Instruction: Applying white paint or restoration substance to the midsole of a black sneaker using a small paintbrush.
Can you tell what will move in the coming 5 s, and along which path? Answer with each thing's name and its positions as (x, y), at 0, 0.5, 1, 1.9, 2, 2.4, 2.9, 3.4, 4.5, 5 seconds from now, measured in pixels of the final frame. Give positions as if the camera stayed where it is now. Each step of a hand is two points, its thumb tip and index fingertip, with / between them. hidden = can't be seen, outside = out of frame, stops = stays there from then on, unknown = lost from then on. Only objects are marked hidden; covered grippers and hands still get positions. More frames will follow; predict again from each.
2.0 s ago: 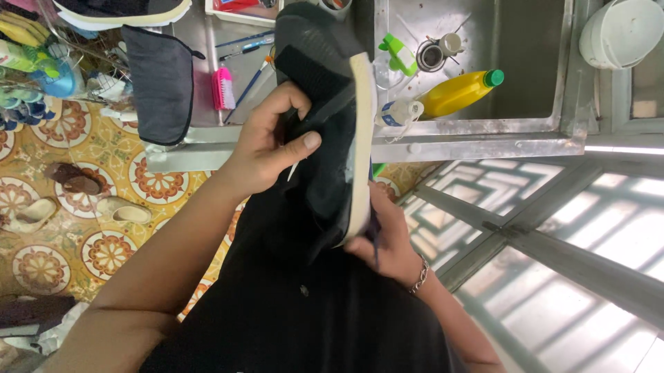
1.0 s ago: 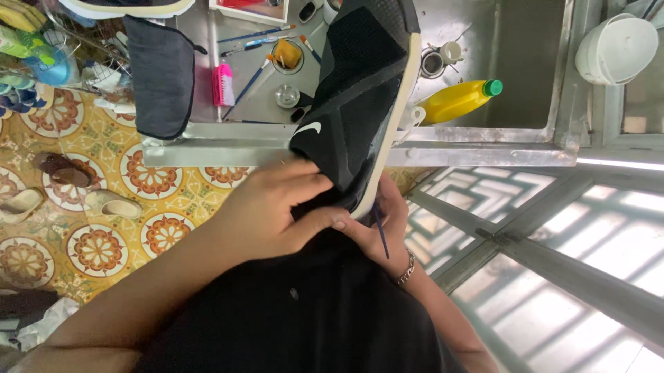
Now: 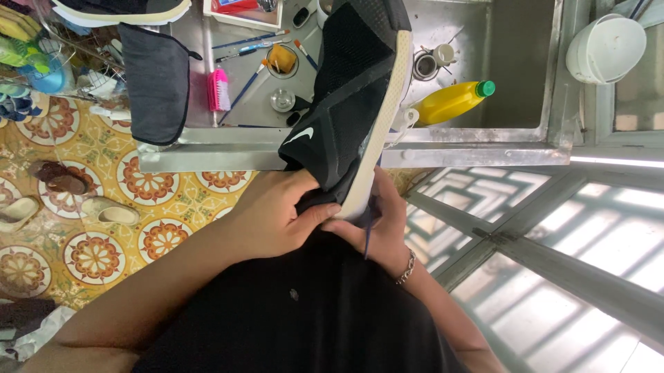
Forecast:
black sneaker with white midsole: (353, 104) (364, 124) (358, 126) (355, 127) (355, 128) (340, 108) (324, 109) (301, 97) (322, 132) (324, 138)
long blue paintbrush with orange bristles: (368, 223) (378, 214) (377, 217) (373, 215) (374, 215) (369, 220) (381, 230) (384, 154) (384, 187) (384, 130)
left hand: (334, 211)/(325, 192) (324, 229)/(328, 200) (323, 225)/(334, 183) (318, 221)/(327, 184) (318, 220)/(327, 182) (323, 206)/(319, 178) (318, 244)/(339, 186) (289, 104)/(280, 99) (320, 137)/(305, 88) (329, 147)/(322, 103)
right hand: (327, 223)/(357, 163) (359, 213)/(381, 158) (360, 221)/(377, 157) (352, 209)/(368, 158) (356, 211)/(367, 157) (350, 213)/(366, 163) (345, 219)/(394, 153) (341, 186)/(370, 122) (355, 165)/(363, 126) (348, 119)/(350, 99)

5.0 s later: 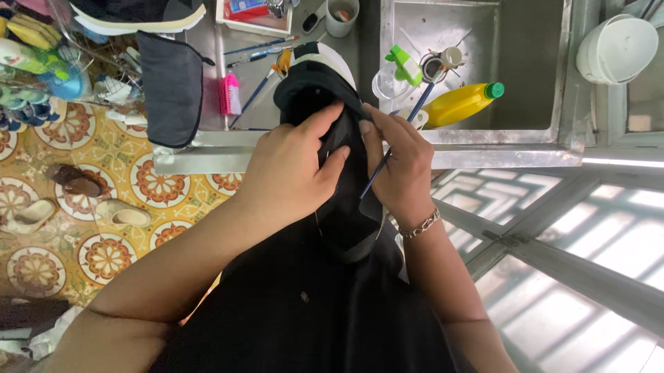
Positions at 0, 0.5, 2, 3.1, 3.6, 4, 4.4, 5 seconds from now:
black sneaker with white midsole: (340, 143) (337, 157) (338, 150) (346, 141) (351, 154) (357, 154) (361, 159) (398, 129)
long blue paintbrush with orange bristles: (399, 135) (396, 138) (415, 141) (418, 155) (410, 162) (431, 164) (421, 196) (451, 165)
left hand: (346, 152)/(339, 109) (344, 135)/(328, 118) (362, 173)/(322, 172) (367, 136)/(301, 120) (348, 152)/(354, 129) (341, 145)/(360, 129) (347, 181)/(367, 167) (368, 164)/(347, 124)
right hand: (364, 124)/(367, 105) (359, 131)/(360, 110) (375, 135)/(377, 113) (382, 146)/(416, 112) (373, 160)/(376, 147) (382, 164)/(393, 151) (393, 188)/(401, 106) (386, 176)/(460, 125)

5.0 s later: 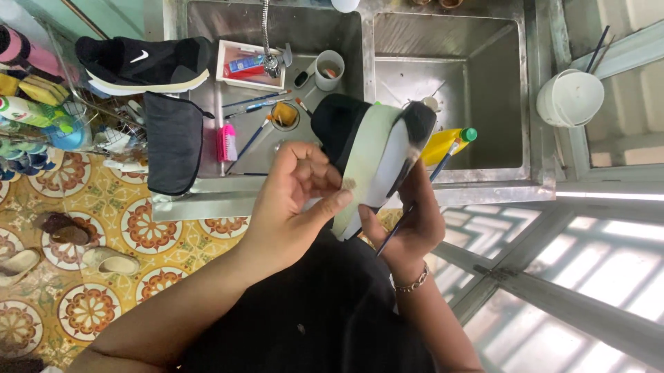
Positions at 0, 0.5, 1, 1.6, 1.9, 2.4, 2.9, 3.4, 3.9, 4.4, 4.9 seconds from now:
black sneaker with white midsole: (371, 166) (373, 176) (373, 188) (365, 190) (361, 195) (346, 180) (355, 178) (349, 180) (348, 181) (358, 178) (367, 174)
long blue paintbrush with orange bristles: (420, 195) (414, 213) (416, 225) (414, 232) (413, 225) (498, 194) (484, 173) (432, 159) (430, 158) (487, 168) (485, 174)
left hand: (346, 196)/(327, 163) (364, 210)/(345, 178) (359, 192)/(356, 149) (354, 176)/(351, 131) (350, 169)/(354, 142) (324, 141)/(328, 136) (328, 145)/(327, 124) (318, 150)/(317, 132) (318, 150)/(316, 131) (333, 149)/(334, 125) (347, 145)/(347, 119)
right hand: (365, 207)/(424, 160) (359, 227)/(419, 186) (360, 231)/(424, 190) (371, 226)/(434, 174) (370, 227)/(413, 175) (549, 215)/(507, 176) (480, 164)/(494, 166) (423, 152)/(430, 152) (418, 154)/(425, 154) (484, 157)/(493, 159) (484, 164)/(491, 170)

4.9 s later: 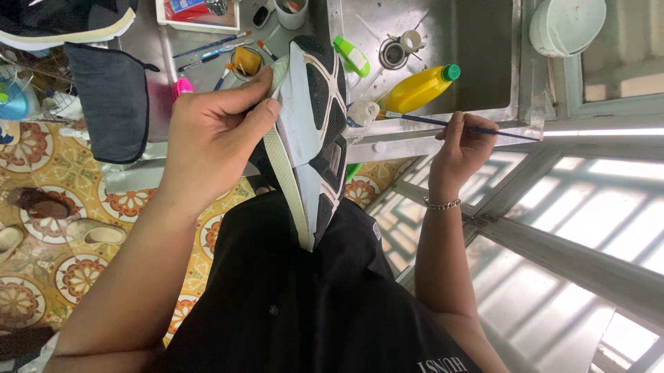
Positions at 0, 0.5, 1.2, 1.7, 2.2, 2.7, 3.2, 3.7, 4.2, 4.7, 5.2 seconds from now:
black sneaker with white midsole: (306, 140) (313, 148) (320, 159) (314, 162) (309, 162) (310, 160) (313, 160) (311, 150) (304, 149) (293, 149) (293, 146)
long blue paintbrush with orange bristles: (460, 126) (475, 140) (417, 216) (377, 234) (382, 241) (381, 242) (385, 247) (402, 239) (427, 128) (392, 110) (424, 113)
left hand: (274, 107)/(275, 73) (287, 107)/(292, 85) (300, 104)/(309, 93) (301, 121)/(307, 97) (298, 122)/(306, 109) (293, 114)/(309, 108) (297, 115)/(302, 96) (293, 108)/(292, 82) (285, 132)/(278, 79) (271, 131)/(258, 78) (271, 130)/(260, 77)
right hand: (459, 114)/(467, 121) (493, 132)/(495, 140) (417, 214)/(455, 241) (356, 207)/(386, 243) (371, 225)/(401, 256) (370, 228)/(392, 249) (374, 238)/(388, 261) (420, 250)/(453, 281) (413, 119)/(425, 120) (376, 106)/(384, 107) (403, 105)/(415, 106)

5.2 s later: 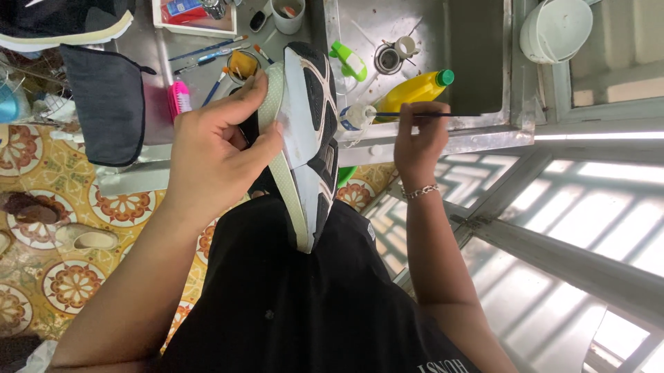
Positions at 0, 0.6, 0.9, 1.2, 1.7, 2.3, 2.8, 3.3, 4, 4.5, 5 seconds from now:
black sneaker with white midsole: (299, 146) (317, 142) (318, 143) (322, 145) (323, 153) (314, 156) (315, 156) (316, 153) (321, 154) stops
long blue paintbrush with orange bristles: (423, 115) (455, 127) (458, 128) (469, 140) (464, 207) (453, 224) (465, 218) (423, 257) (418, 267) (421, 268) (417, 260)
left hand: (277, 130)/(267, 78) (296, 130)/(288, 69) (295, 123)/(290, 70) (301, 121)/(299, 70) (306, 130)/(309, 75) (297, 134)/(298, 76) (299, 134)/(298, 77) (302, 129)/(299, 74) (308, 129)/(306, 77) stops
right hand: (403, 107)/(415, 108) (447, 115)/(458, 121) (451, 117)/(464, 123) (470, 130)/(479, 138) (483, 194)/(499, 209) (436, 201)/(469, 216) (438, 189)/(472, 203) (398, 239)/(436, 251) (386, 246)/(407, 261) (396, 254)/(427, 265) (394, 242)/(416, 257)

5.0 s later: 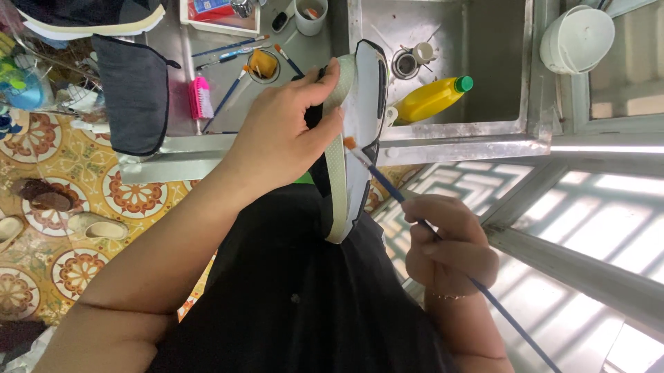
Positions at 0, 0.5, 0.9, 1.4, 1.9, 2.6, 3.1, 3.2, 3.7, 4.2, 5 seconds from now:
black sneaker with white midsole: (350, 139) (343, 133) (337, 128) (322, 129) (329, 130) (347, 126) (360, 129) (362, 128) (365, 132) (362, 133) (359, 131)
long blue paintbrush with orange bristles: (446, 249) (493, 148) (435, 119) (415, 116) (471, 125) (491, 141) (507, 182) (504, 183) (506, 185) (505, 176) (505, 182)
left hand: (342, 115)/(337, 64) (338, 126)/(327, 57) (324, 147)/(309, 55) (311, 148)/(286, 75) (319, 154)/(305, 76) (337, 155)/(327, 68) (349, 159)/(332, 60) (350, 162)/(333, 63) (350, 167)/(336, 68) (350, 169)/(335, 69) (346, 163)/(330, 64)
right hand: (422, 231)/(445, 245) (479, 133)/(496, 135) (417, 110)/(426, 111) (398, 112)/(408, 113) (456, 113)/(468, 117) (492, 128)/(499, 137) (517, 168)/(527, 180) (509, 168)/(520, 180) (500, 166)/(517, 180) (502, 155)/(521, 174) (496, 167)/(516, 182)

